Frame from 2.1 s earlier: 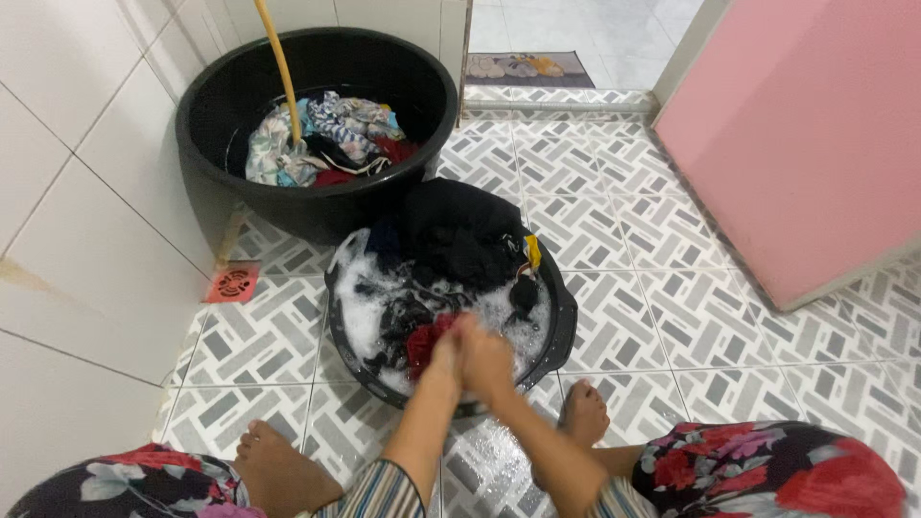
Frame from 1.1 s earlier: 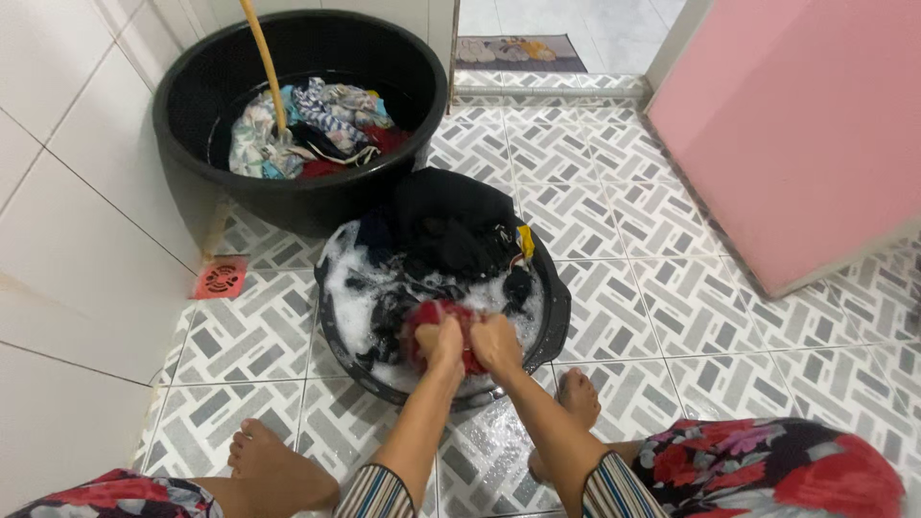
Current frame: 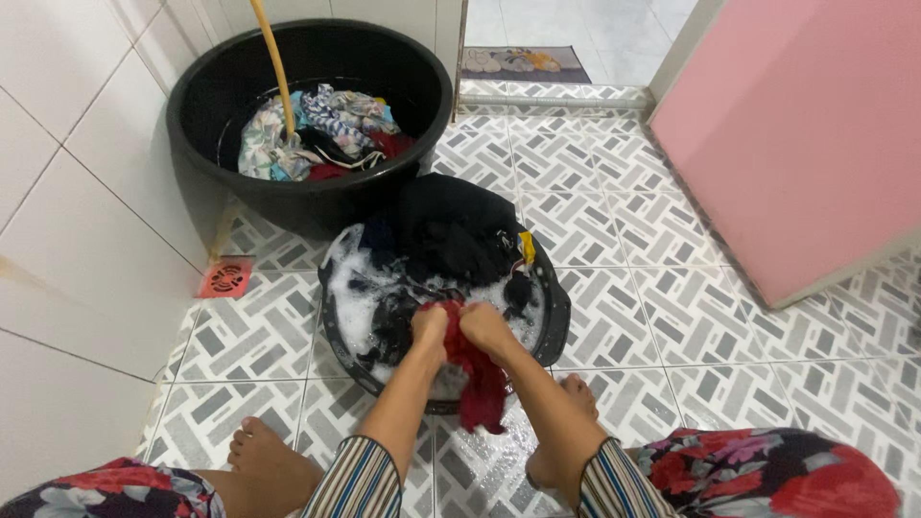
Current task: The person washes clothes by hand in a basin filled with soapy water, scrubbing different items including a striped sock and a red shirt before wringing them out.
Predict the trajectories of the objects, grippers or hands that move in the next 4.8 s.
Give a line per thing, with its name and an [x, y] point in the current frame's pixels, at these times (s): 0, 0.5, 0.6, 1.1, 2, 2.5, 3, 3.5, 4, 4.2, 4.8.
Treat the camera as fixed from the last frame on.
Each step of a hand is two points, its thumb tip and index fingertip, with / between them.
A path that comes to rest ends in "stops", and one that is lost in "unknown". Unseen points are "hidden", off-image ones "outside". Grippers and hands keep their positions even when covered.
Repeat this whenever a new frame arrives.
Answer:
red garment: [472, 363] [482, 394] [468, 411] [474, 332] [459, 336] [457, 309] [456, 337] [470, 369] [441, 351] [430, 305] [394, 70]
left hand: [441, 302]/[452, 300] [425, 278]/[457, 300] [423, 285]/[448, 304] [423, 266]/[443, 271] [443, 305]/[461, 320] [425, 286]/[476, 296] [422, 298]/[436, 303] [471, 300]/[490, 325] [455, 276]/[454, 297] [395, 234]/[413, 247] [358, 227]/[385, 240]
right hand: [461, 308]/[464, 311] [448, 301]/[457, 305] [438, 316]/[447, 319] [460, 241]/[476, 257] [462, 300]/[470, 313] [452, 320]/[462, 295] [468, 309]/[457, 320] [478, 253]/[473, 272] [475, 263]/[466, 280] [430, 316]/[434, 281] [401, 82]/[401, 24]

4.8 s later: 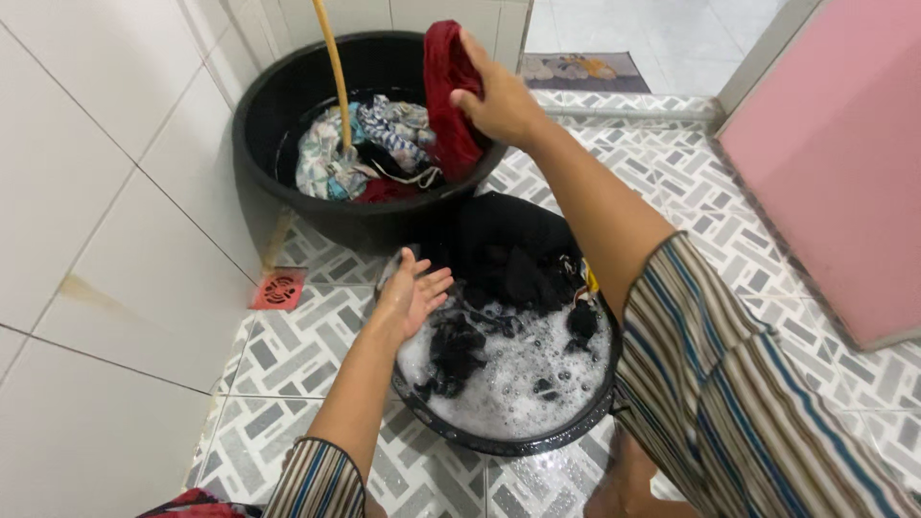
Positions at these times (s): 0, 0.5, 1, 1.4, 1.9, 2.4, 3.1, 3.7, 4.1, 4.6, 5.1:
red garment: [452, 98] [443, 144] stops
small black garment: hidden hidden hidden hidden [571, 244] [521, 300] [511, 356] [516, 342] [501, 352] [501, 357] [510, 348]
black and white striped sock: hidden hidden [507, 384] [517, 405] stops
left hand: [404, 252]/[429, 263] [454, 339]/[469, 353] [449, 356]/[453, 365] [461, 358]/[465, 364] [488, 330]/[511, 343] [483, 267]/[494, 259] [494, 302]/[515, 325] [493, 295]/[492, 290] [497, 324]/[505, 329] [488, 322]/[503, 326] [500, 310]/[515, 325]
right hand: [457, 109]/[461, 50] [498, 401]/[505, 388] [509, 345]/[508, 343] [535, 380]/[541, 359] [607, 198]/[594, 211] [564, 270]/[560, 275] [544, 321]/[517, 333] [547, 314]/[543, 304] [530, 314]/[520, 308] [534, 340]/[525, 340] [530, 329]/[520, 303]

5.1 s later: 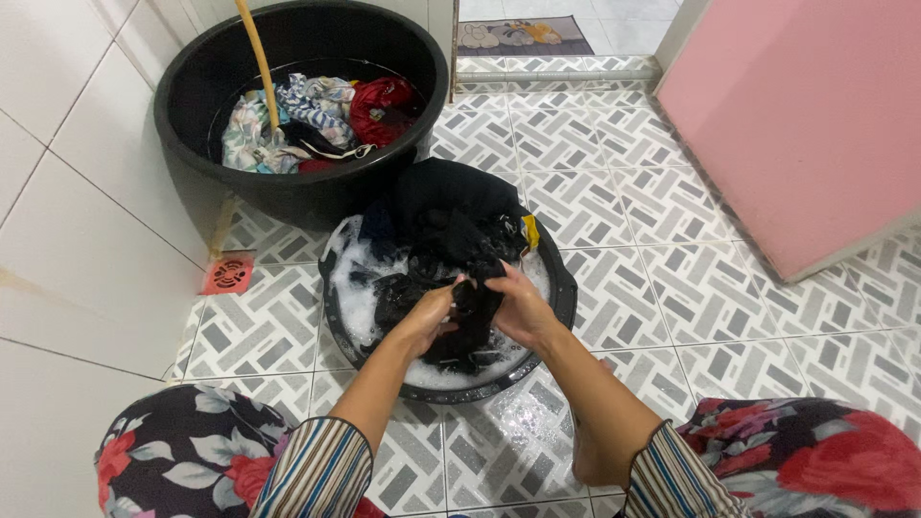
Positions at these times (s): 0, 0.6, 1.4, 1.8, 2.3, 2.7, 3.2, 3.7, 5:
small black garment: [472, 309] [467, 308] [467, 285] [482, 284] [485, 293] [491, 282] [484, 274] [480, 286] [512, 254]
left hand: [460, 273]/[479, 288] [457, 290]/[462, 271] [428, 282]/[434, 260] [401, 262]/[407, 256] [449, 264]/[444, 245] [483, 276]/[480, 248] [418, 229]/[420, 227] [427, 245]/[434, 235] [484, 200]/[468, 166]
right hand: [488, 287]/[478, 264] [500, 276]/[499, 265] [516, 275]/[513, 270] [584, 249]/[574, 252] [550, 253]/[552, 254] [525, 266]/[531, 247] [543, 255]/[548, 264] [548, 310]/[540, 269] [556, 230]/[548, 191]

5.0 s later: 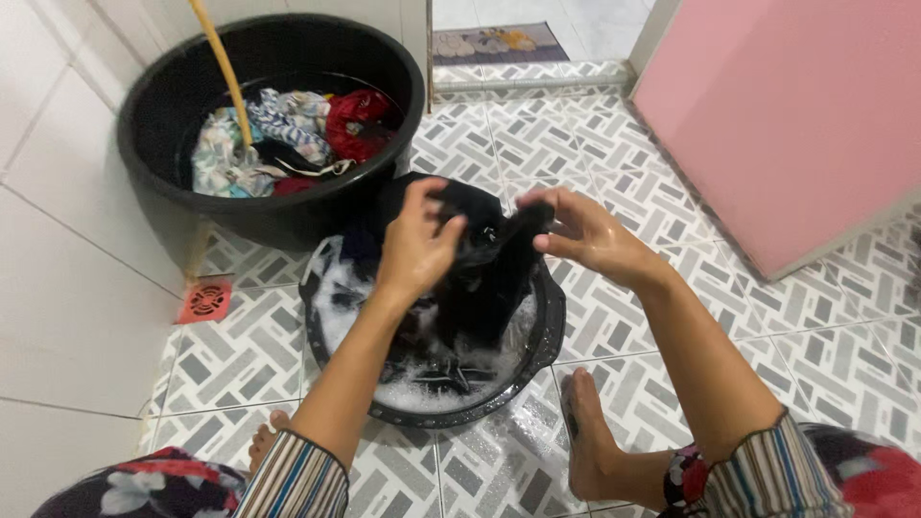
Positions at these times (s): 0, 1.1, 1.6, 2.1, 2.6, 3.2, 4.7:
small black garment: [489, 273] [443, 316] [437, 324] [468, 349] [446, 343] [474, 341] [420, 315]
left hand: [459, 221]/[442, 187] [422, 309]/[458, 312] [428, 308]/[460, 312] [422, 307]/[468, 320] [437, 320]/[449, 326] [496, 337]/[493, 342] [380, 318]/[409, 329]
right hand: [531, 250]/[522, 209] [449, 313]/[458, 313] [442, 330]/[447, 331] [446, 332]/[449, 325] [445, 347]/[448, 342] [459, 303]/[459, 296] [428, 299]/[429, 287]

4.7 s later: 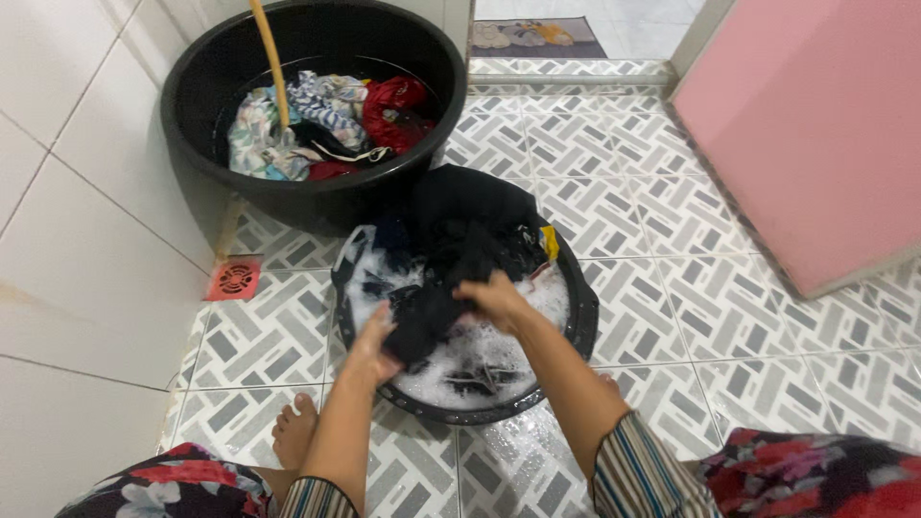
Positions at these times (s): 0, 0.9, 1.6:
small black garment: [436, 305] [346, 134] [346, 134]
left hand: [398, 306]/[425, 319] [428, 326]/[439, 331] [446, 338]/[451, 341]
right hand: [449, 289]/[450, 278] [477, 374]/[491, 338] [492, 354]/[508, 358]

